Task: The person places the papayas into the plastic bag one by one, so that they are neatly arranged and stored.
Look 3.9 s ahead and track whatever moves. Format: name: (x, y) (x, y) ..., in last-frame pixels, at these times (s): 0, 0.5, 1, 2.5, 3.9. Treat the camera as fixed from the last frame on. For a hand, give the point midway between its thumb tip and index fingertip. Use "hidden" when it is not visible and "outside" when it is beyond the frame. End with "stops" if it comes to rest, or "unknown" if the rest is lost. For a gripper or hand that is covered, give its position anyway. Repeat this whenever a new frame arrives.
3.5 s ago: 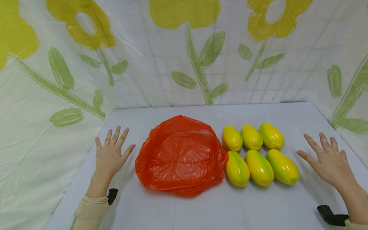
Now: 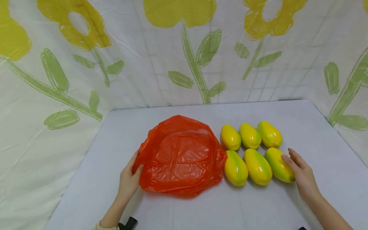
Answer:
yellow-green papaya: (280, 165) (281, 166) hidden (284, 148) (225, 142)

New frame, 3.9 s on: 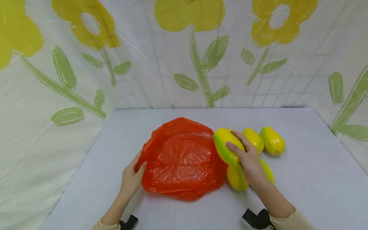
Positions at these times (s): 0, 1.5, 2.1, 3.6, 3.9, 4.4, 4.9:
yellow-green papaya: (228, 146) (169, 148) (169, 147) (167, 143) (165, 143) (166, 142) (168, 144)
right hand: (228, 136) (168, 137) (168, 137) (163, 136) (162, 137) (163, 136) (171, 135)

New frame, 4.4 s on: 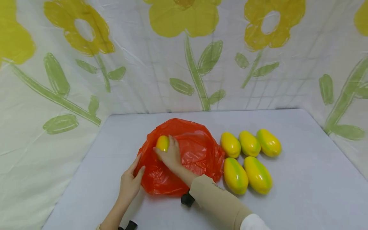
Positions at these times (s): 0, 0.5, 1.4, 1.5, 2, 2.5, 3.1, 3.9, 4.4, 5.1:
right hand: (160, 141) (168, 140) (202, 146) (205, 147) (220, 152) (247, 153) (266, 155) (260, 158) (257, 160) unknown

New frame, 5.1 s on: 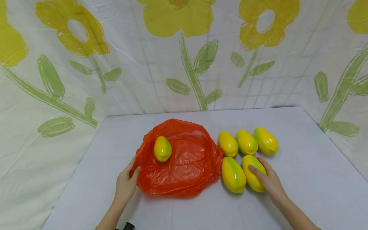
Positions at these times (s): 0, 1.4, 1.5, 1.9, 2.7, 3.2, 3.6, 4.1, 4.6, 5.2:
yellow-green papaya: hidden (261, 168) (261, 167) (258, 166) (253, 163) (249, 161) (245, 160) (240, 160) (232, 161) (222, 160)

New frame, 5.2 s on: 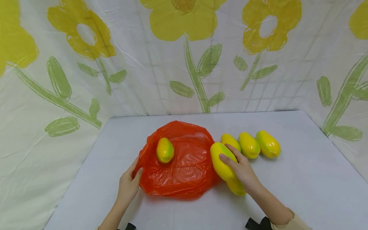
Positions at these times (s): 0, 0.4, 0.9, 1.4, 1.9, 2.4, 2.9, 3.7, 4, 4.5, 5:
yellow-green papaya: (224, 162) (222, 160) (219, 154) (210, 145) (198, 142) (189, 140) (183, 141) (181, 142) (181, 142) (181, 145) (180, 146)
right hand: (221, 149) (219, 146) (216, 141) (208, 132) (196, 130) (186, 128) (181, 129) (179, 132) (179, 132) (180, 136) (178, 136)

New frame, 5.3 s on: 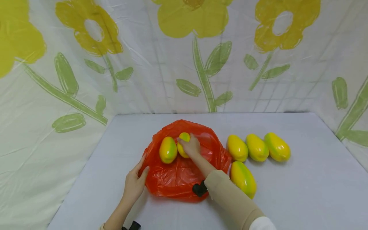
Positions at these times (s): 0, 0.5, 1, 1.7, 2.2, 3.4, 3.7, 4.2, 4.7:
right hand: (183, 135) (183, 135) (187, 134) (190, 133) (193, 129) (215, 139) (222, 144) (236, 150) (245, 155)

